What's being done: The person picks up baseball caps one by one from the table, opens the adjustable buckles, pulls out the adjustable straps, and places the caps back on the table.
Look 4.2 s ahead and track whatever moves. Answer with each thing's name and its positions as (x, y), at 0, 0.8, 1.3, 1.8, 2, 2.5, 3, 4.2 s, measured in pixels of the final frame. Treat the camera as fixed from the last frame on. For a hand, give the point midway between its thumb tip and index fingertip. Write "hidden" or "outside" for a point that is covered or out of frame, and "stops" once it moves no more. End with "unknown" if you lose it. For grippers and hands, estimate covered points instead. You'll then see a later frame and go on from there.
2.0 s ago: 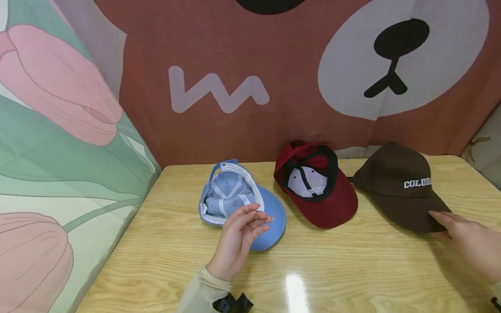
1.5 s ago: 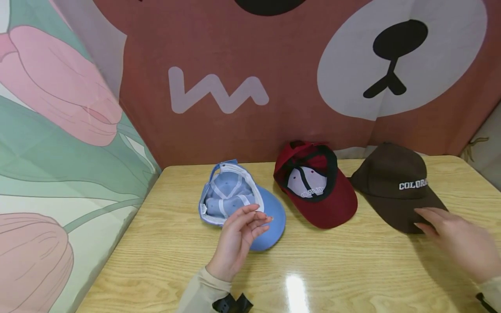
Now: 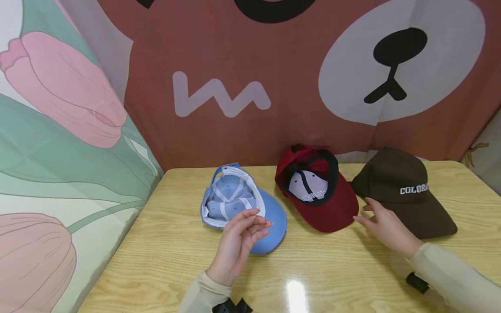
red baseball cap: (316, 188) (316, 188) (312, 190) (321, 187) (326, 186) (326, 187) (316, 190) (297, 198)
left hand: (259, 215) (260, 215) (260, 215) (259, 214) (260, 215) (268, 218) (276, 219) (283, 222)
right hand: (364, 209) (357, 207) (348, 214) (360, 209) (365, 208) (370, 210) (363, 213) (349, 227)

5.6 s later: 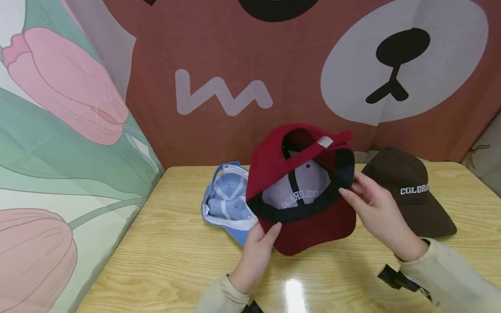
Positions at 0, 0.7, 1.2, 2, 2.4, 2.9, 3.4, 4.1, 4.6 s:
red baseball cap: (301, 190) (311, 193) (319, 195) (323, 199) (321, 203) (322, 209) (315, 212) (315, 217) (323, 220)
left hand: (284, 218) (282, 221) (264, 208) (284, 207) (298, 216) (294, 214) (293, 204) (299, 194) (302, 202)
right hand: (344, 180) (356, 179) (362, 178) (366, 185) (361, 190) (356, 191) (344, 191) (326, 176) (329, 172)

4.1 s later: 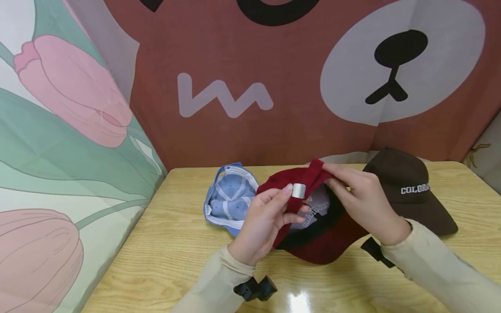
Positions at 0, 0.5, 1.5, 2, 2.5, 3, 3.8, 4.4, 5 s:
red baseball cap: (315, 216) (323, 218) (322, 223) (319, 229) (319, 232) (324, 225) (315, 237) (313, 236) (315, 215)
left hand: (299, 193) (302, 201) (307, 187) (313, 194) (313, 197) (304, 193) (302, 186) (305, 185) (303, 165)
right hand: (325, 175) (329, 171) (326, 173) (321, 183) (323, 184) (320, 173) (316, 191) (323, 191) (324, 168)

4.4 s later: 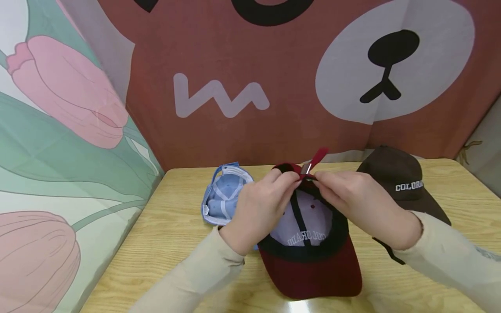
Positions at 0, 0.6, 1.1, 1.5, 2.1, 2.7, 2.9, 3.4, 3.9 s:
red baseball cap: (309, 233) (311, 212) (311, 212) (312, 211) (308, 219) (310, 216) stops
left hand: (301, 183) (299, 163) (298, 162) (299, 163) stops
right hand: (318, 188) (319, 166) (320, 165) (320, 167) (316, 170) (319, 167) (321, 164) (318, 162) (321, 160)

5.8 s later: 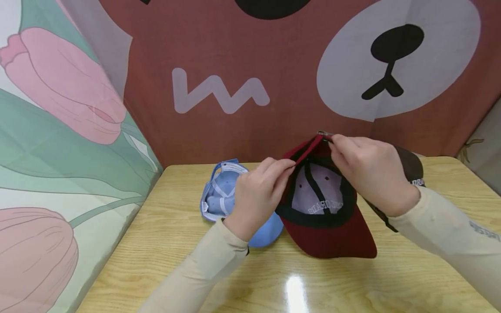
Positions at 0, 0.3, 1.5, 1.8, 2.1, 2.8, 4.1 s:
red baseball cap: (323, 200) (325, 201) (325, 197) (324, 196) (323, 194) (318, 194) (300, 181)
left hand: (296, 168) (303, 182) (295, 189) (288, 190) (283, 191) (276, 196) (260, 193)
right hand: (334, 147) (335, 146) (340, 144) (341, 143) (341, 141) (343, 143) (336, 176)

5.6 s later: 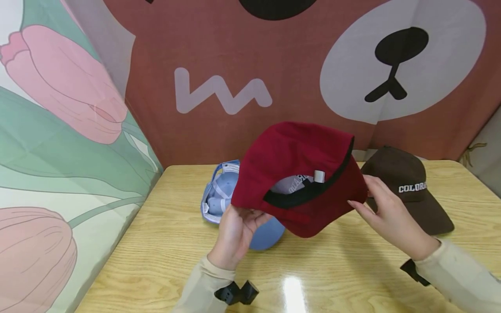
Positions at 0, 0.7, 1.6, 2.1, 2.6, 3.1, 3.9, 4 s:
red baseball cap: (301, 177) (301, 171) (313, 176) (330, 175) (345, 175) (345, 177) (337, 176) (336, 181)
left hand: (255, 195) (254, 193) (264, 200) (261, 197) (258, 199) stops
right hand: (352, 190) (346, 206) (361, 213) (379, 209) (392, 204) (398, 201) (405, 197) (401, 195)

